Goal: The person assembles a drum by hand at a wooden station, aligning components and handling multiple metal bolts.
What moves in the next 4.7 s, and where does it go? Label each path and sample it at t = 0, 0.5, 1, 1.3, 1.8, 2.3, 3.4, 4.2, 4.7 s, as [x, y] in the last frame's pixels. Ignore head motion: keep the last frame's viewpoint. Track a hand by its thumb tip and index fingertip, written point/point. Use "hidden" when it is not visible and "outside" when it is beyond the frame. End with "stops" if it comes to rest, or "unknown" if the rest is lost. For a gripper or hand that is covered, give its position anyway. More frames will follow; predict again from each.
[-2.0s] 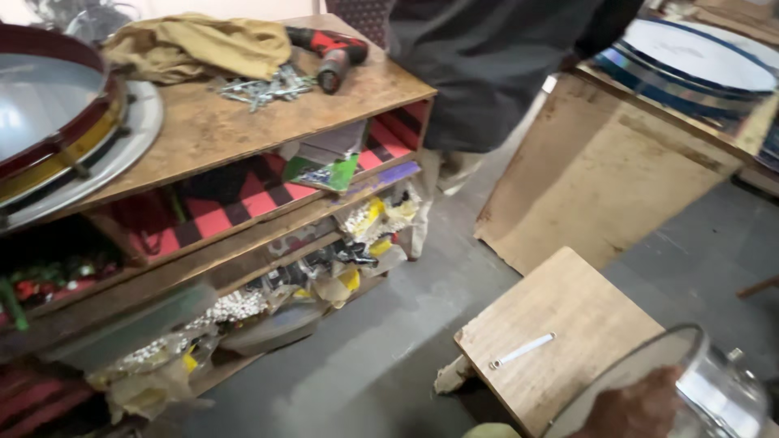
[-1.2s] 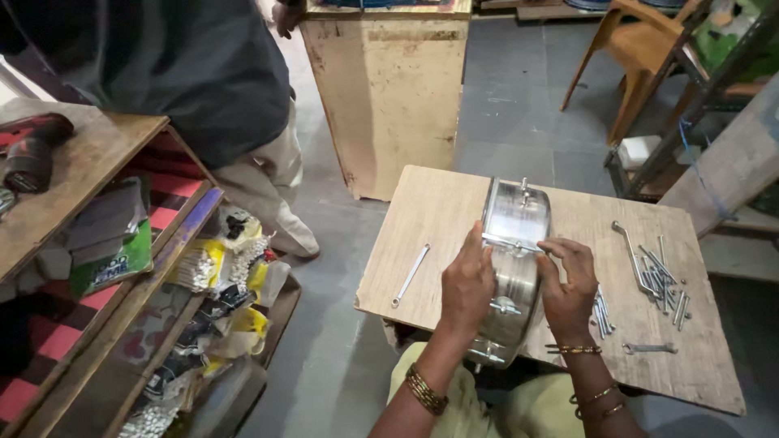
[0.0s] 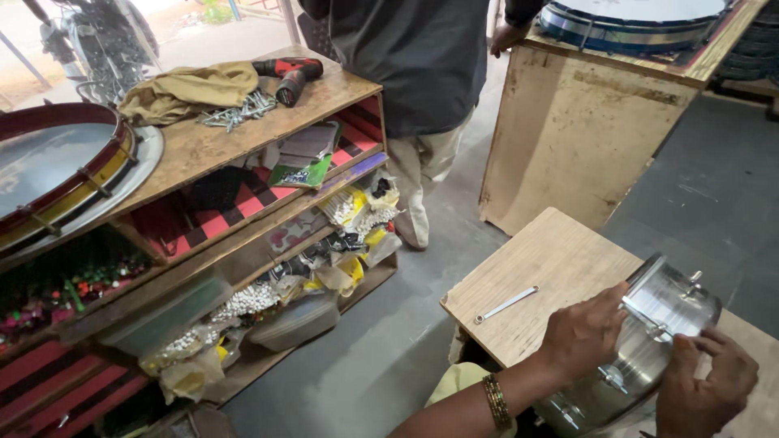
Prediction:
left hand: [623, 315]/[623, 282] [636, 324]/[632, 286] [634, 320]/[630, 292] stops
right hand: [678, 350]/[688, 355] [683, 355]/[699, 360] [684, 352]/[698, 360] [684, 353]/[701, 359] [697, 346]/[703, 353] [686, 353]/[700, 360] [682, 355]/[696, 357] [691, 350]/[697, 352] [683, 350]/[695, 356]

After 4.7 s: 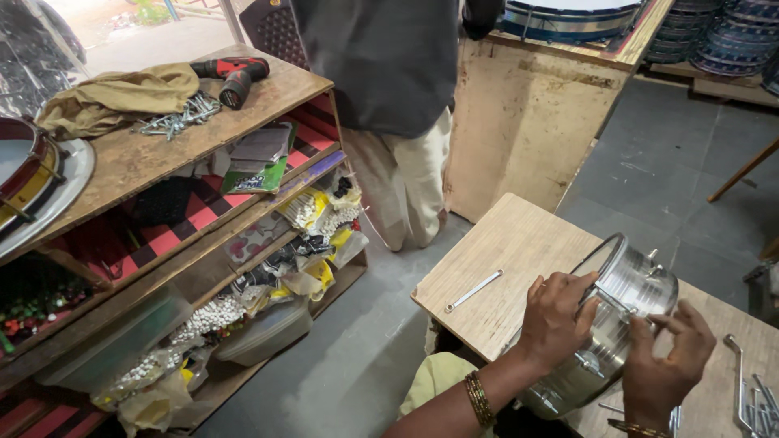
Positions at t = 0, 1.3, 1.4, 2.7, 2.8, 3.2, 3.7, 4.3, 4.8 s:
right hand: [639, 322]/[650, 326] [659, 316]/[711, 301] [654, 320]/[710, 304] [640, 327]/[650, 320] [642, 327]/[651, 321] [643, 325]/[651, 319] [648, 326]/[659, 324] [645, 333]/[657, 332] [647, 332]/[656, 324]

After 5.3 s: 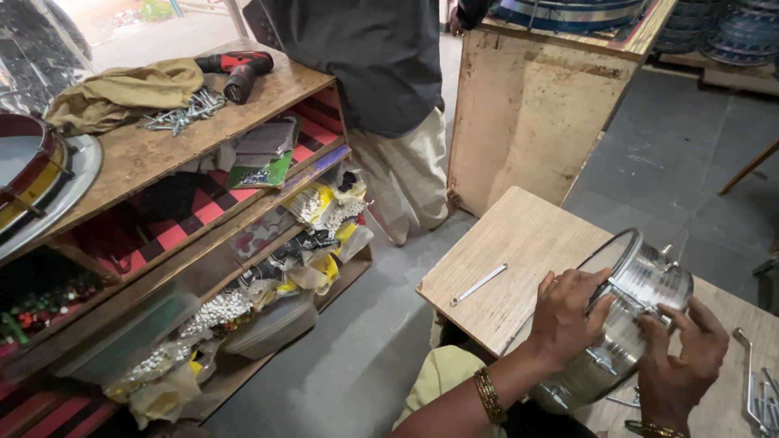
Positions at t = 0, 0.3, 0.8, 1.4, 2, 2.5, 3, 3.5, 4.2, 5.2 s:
steel drum shell with rim: [609, 319] [606, 318] [613, 317] [617, 319] [614, 320] [617, 324] [615, 329] [603, 340] [596, 346] [598, 311]
left hand: [609, 301]/[606, 272] [605, 299]/[602, 271] [602, 293]/[601, 266] [604, 289]/[600, 262] [602, 289]/[599, 262] [604, 292]/[604, 266] [591, 309]/[590, 281] [571, 331]/[568, 302] [560, 350]/[556, 316] [551, 333]/[547, 298]
right hand: [652, 325]/[660, 316] [651, 323]/[653, 320] [647, 311]/[652, 307] [646, 308]/[656, 300] [646, 308]/[653, 299] [649, 315]/[657, 306] [634, 330]/[641, 319] [611, 351]/[624, 343] [606, 375]/[612, 365] [594, 352]/[595, 343]

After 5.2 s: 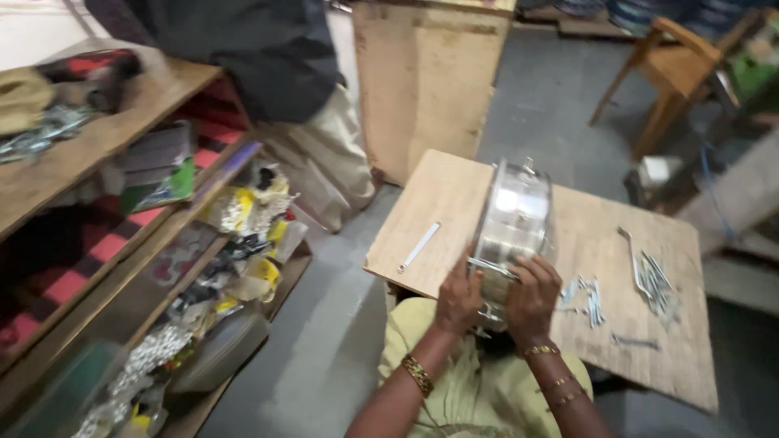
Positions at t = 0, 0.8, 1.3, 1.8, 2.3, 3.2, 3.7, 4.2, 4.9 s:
steel drum shell with rim: [510, 241] [518, 245] [527, 236] [529, 236] [538, 244] [531, 241] [526, 244] [523, 248] [514, 240]
long metal bolt: hidden hidden hidden hidden hidden hidden [596, 307] [598, 249] [506, 202]
left hand: [478, 271]/[468, 242] [497, 220]/[490, 198] [507, 219]/[500, 197] [512, 222]/[503, 201] [520, 245]/[509, 221] [510, 243]/[499, 233] [505, 233]/[487, 209] [510, 229]/[500, 207] [509, 224]/[500, 205]
right hand: [514, 276]/[513, 269] [525, 299]/[530, 282] [558, 314]/[564, 323] [555, 314]/[564, 327] [564, 317]/[588, 322] [576, 322]/[582, 323] [585, 316]/[594, 320] [603, 250]/[611, 230] [512, 195]/[496, 182]

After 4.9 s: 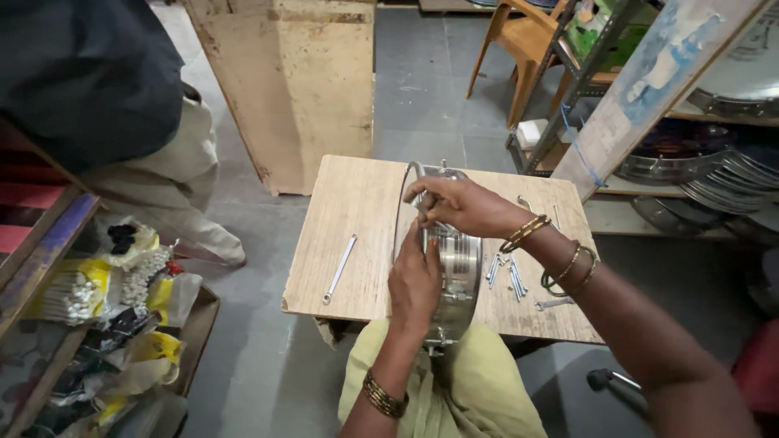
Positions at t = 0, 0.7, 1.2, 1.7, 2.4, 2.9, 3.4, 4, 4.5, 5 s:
long metal bolt: [425, 219] [424, 220] [438, 233] [427, 237] [429, 240] [422, 244] [440, 236] stops
small metal nut: hidden hidden hidden hidden hidden [515, 295] [509, 248] [470, 234] [470, 235] [464, 234]
left hand: [433, 241]/[418, 220] [433, 242]/[393, 216] [437, 246]/[414, 215] [418, 248]/[394, 220] [421, 250]/[398, 226] [416, 261]/[390, 239] [427, 252]/[411, 226] [424, 249]/[417, 228] stops
right hand: [430, 211]/[410, 199] [432, 218]/[425, 214] [440, 224]/[438, 215] [531, 226]/[529, 221] [519, 297]/[521, 293] [514, 298]/[519, 297] [510, 252]/[510, 244] [468, 238]/[466, 226] stops

